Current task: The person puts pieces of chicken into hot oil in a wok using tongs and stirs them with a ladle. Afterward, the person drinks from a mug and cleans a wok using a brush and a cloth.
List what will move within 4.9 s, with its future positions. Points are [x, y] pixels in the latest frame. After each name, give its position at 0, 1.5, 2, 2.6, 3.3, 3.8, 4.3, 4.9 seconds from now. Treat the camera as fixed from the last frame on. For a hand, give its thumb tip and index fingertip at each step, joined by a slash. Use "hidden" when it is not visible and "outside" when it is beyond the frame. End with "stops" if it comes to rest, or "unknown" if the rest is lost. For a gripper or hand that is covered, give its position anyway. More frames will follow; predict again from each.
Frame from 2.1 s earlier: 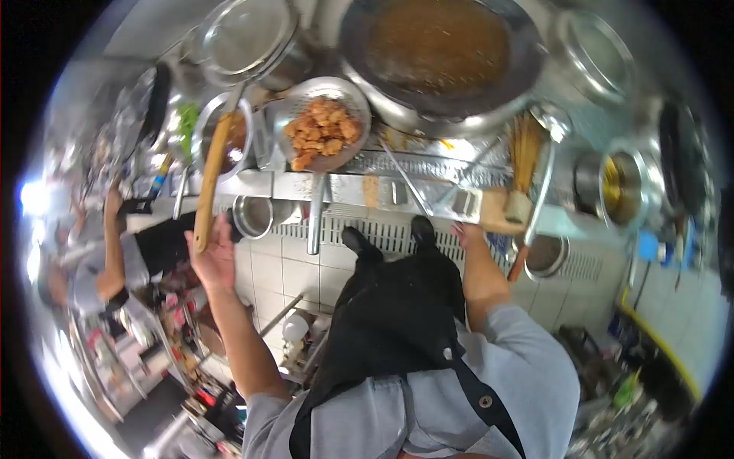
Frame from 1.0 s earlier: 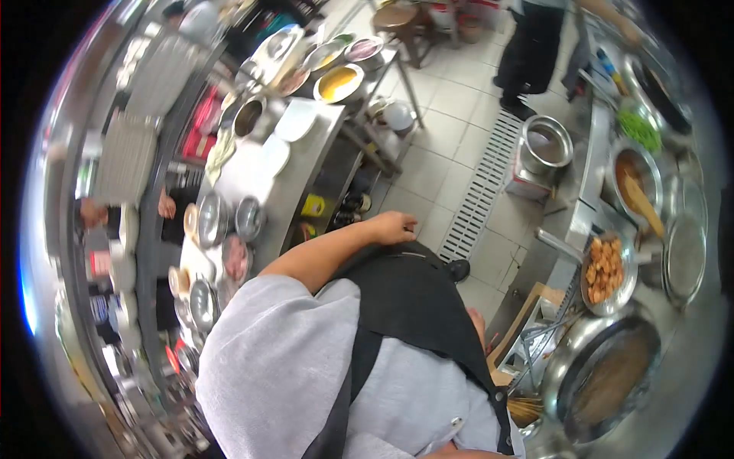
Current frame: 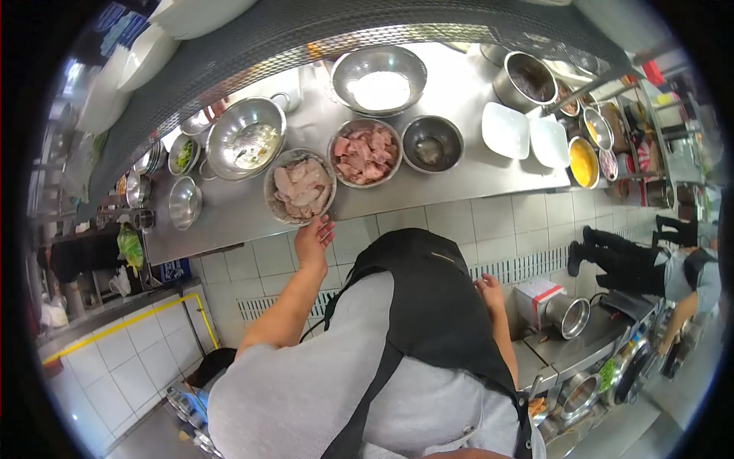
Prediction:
steel chicken bowl: [299, 187] [539, 413] [538, 424] [534, 430] [542, 456] outside [543, 451] [545, 453]
long metal tongs: [470, 427] [470, 427] [482, 422] [484, 456] outside outside outside outside
chicken wing piece: hidden hidden hidden hidden hidden [534, 433] outside outside
left hand: [313, 217]/[316, 218] [543, 389]/[543, 388] [543, 397]/[546, 395] [533, 404]/[535, 401] [537, 429]/[539, 425] [533, 432]/[534, 430] [538, 424]/[540, 421] [537, 428]/[538, 423]
right hand: [475, 280]/[478, 274] [510, 443]/[510, 439] [467, 421]/[464, 414] [481, 453]/[472, 450] outside outside outside outside

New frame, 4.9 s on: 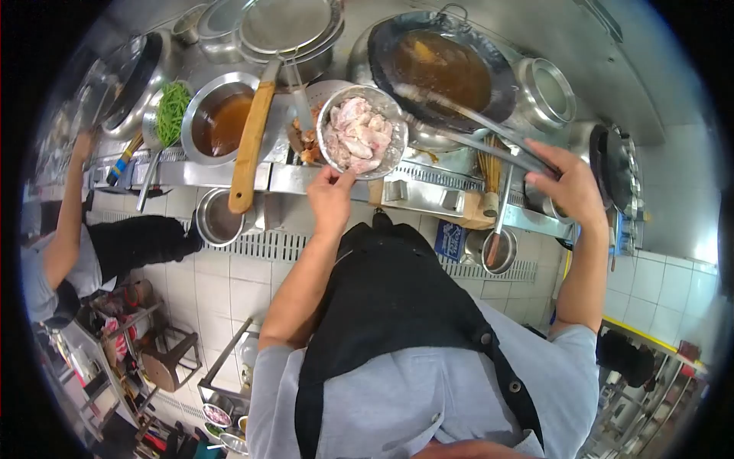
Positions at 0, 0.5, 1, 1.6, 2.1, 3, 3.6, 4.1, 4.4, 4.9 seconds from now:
steel chicken bowl: [361, 132] [373, 124] [366, 122] [368, 129] [376, 118] [371, 128] [379, 127] [382, 130] [394, 121] [388, 125]
long metal tongs: [482, 132] [461, 132] [494, 114] [504, 77] [468, 149] [473, 123] [502, 122] [509, 95] [483, 139] [504, 121]
chicken wing piece: hidden hidden [437, 74] [457, 55] [457, 55] hidden hidden hidden hidden hidden
left hand: [348, 170]/[345, 180] [352, 158]/[349, 163] [348, 154]/[347, 151] [350, 163]/[348, 167] [359, 152]/[355, 161] [360, 164]/[356, 173] [364, 160]/[361, 168] [365, 163]/[363, 171] [373, 157]/[370, 164] [372, 158]/[369, 164]
right hand: [527, 173]/[526, 140] [512, 161]/[503, 132] [536, 149]/[533, 130] [524, 109]/[531, 95] [514, 179]/[511, 154] [514, 161]/[513, 131] [535, 160]/[536, 143] [525, 131]/[533, 114] [520, 173]/[520, 144] [532, 161]/[534, 144]

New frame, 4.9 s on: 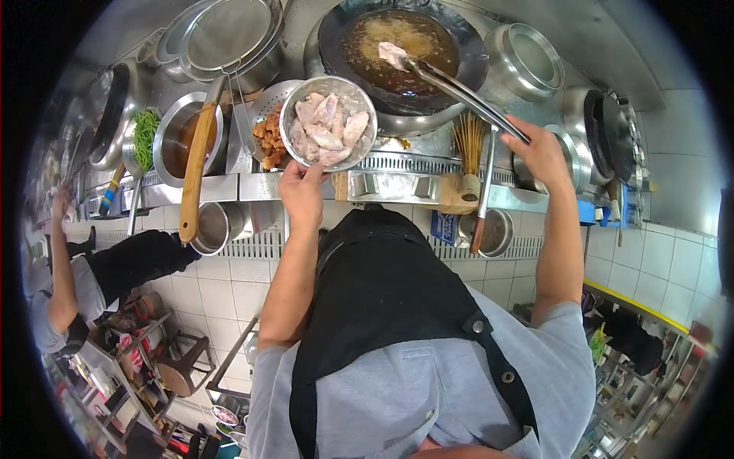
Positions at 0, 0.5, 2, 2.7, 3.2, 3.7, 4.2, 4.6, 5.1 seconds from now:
steel chicken bowl: [328, 124] [324, 129] [348, 99] [330, 108] [352, 86] [323, 91] [316, 95] [327, 66] [328, 65]
long metal tongs: [464, 96] [463, 104] [425, 136] [483, 66] [427, 103] [460, 104] [442, 89] [458, 100] [468, 92]
chicken wing piece: hidden hidden hidden hidden [350, 65] [397, 66] hidden hidden hidden
chicken wing piece: hidden hidden hidden hidden hidden [357, 94] [346, 101] [394, 76] hidden
left hand: [316, 162]/[313, 168] [314, 169]/[311, 176] [328, 145]/[324, 155] [316, 147]/[315, 157] [329, 128]/[327, 140] [309, 130]/[309, 138] [302, 136]/[301, 146] [303, 97]/[301, 107] [309, 98]/[306, 109]
right hand: [501, 139]/[503, 119] [495, 141]/[496, 109] [479, 170]/[475, 140] [494, 90]/[504, 77] [468, 147]/[470, 122] [490, 145]/[493, 123] [478, 125]/[479, 94] [501, 133]/[497, 106] [497, 133]/[501, 110]

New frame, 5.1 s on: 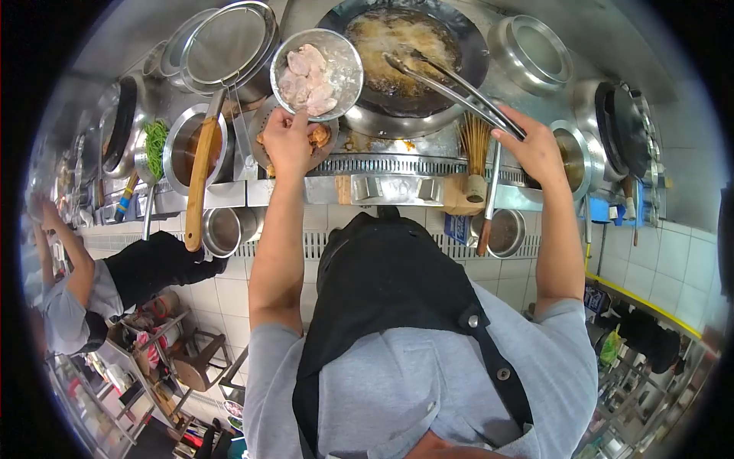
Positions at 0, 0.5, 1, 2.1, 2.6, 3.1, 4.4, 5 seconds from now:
steel chicken bowl: [317, 75] [344, 65] [319, 72] [316, 69] [330, 72] [318, 68] [291, 76] [288, 90]
long metal tongs: [461, 92] [423, 111] [482, 72] [469, 106] [473, 95] [455, 75] [424, 58] [396, 40]
chicken wing piece: hidden hidden hidden [324, 92] [334, 95] [379, 49] hidden hidden
left hand: [300, 109]/[298, 120] [320, 98]/[317, 107] [299, 106]/[298, 115] [297, 106]/[295, 114] [307, 107]/[305, 116] [299, 102]/[297, 112] [285, 114]/[283, 123] [282, 130]/[281, 135]
right hand: [493, 134]/[497, 109] [474, 135]/[464, 107] [506, 102]/[513, 87] [504, 141]/[506, 119] [507, 134]/[506, 101] [501, 111]/[499, 87] [460, 99]/[463, 83] [437, 80]/[439, 54]

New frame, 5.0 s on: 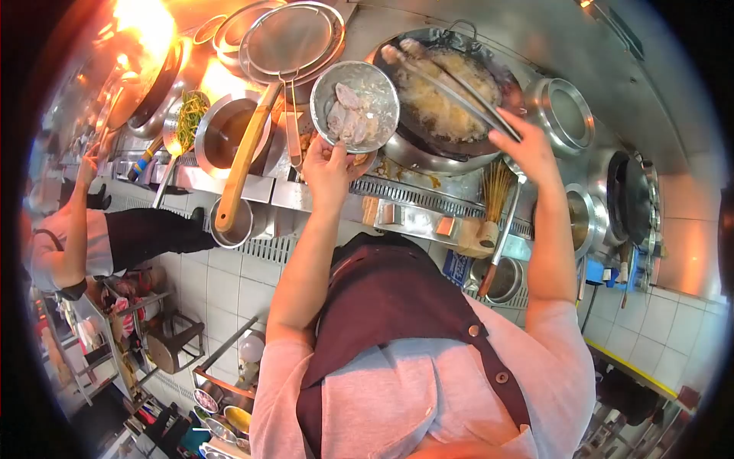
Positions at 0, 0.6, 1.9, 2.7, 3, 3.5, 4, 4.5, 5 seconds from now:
steel chicken bowl: [354, 107] [352, 98] [384, 91] [384, 99] [362, 98] [359, 105] [370, 96] [373, 107] [394, 100]
long metal tongs: [461, 90] [481, 134] [437, 153] [443, 159] [487, 145] [484, 131] [476, 152] [490, 148] [447, 156]
chicken wing piece: hidden hidden hidden [394, 107] [437, 89] hidden hidden hidden hidden
chicken wing piece: hidden hidden hidden hidden [373, 107] [367, 114] [430, 98] [453, 117] hidden
chicken wing piece: hidden hidden hidden hidden [353, 109] [348, 116] [370, 108] [374, 119] [398, 109]
left hand: [339, 142]/[337, 147] [337, 131]/[334, 140] [363, 128]/[360, 133] [364, 135]/[363, 139] [348, 132]/[344, 137] [345, 140]/[341, 147] [355, 132]/[352, 139] [356, 142]/[352, 150] [375, 135]/[371, 145]
right hand: [489, 134]/[493, 111] [501, 174]/[506, 155] [474, 194]/[468, 180] [479, 203]/[472, 195] [508, 192]/[511, 177] [505, 177]/[513, 156] [502, 201]/[503, 185] [509, 181]/[518, 165] [476, 197]/[483, 175]

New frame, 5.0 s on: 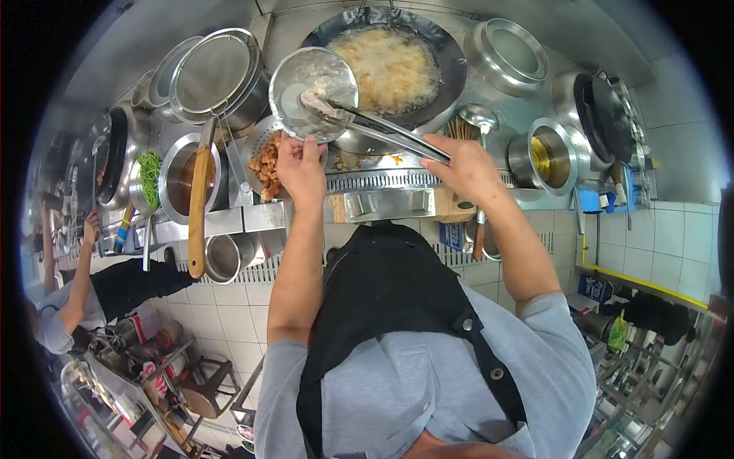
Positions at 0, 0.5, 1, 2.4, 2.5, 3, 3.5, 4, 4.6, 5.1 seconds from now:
steel chicken bowl: [313, 95] [290, 114] [283, 205] [317, 292] [316, 299] [305, 363] [303, 381] [318, 430] outside outside
long metal tongs: [387, 131] [438, 57] [458, 124] [365, 190] [365, 190] [365, 190] [365, 190] [365, 190] hidden hidden
chicken wing piece: [317, 103] [402, 36] hidden hidden hidden hidden hidden hidden hidden hidden
left hand: [306, 136]/[305, 147] [288, 161]/[287, 172] [279, 242]/[280, 246] [318, 340]/[320, 342] [323, 346]/[324, 347] [325, 371]/[328, 373] [326, 388]/[330, 393] [346, 430]/[350, 431] outside [360, 455]/[355, 453]
right hand: [425, 164]/[427, 138] [457, 85]/[467, 73] [465, 175]/[483, 156] [418, 212]/[411, 212] [420, 211]/[413, 211] [407, 207]/[402, 206] [406, 206]/[401, 205] [406, 214]/[406, 218] [377, 274]/[370, 265] [374, 310]/[366, 302]

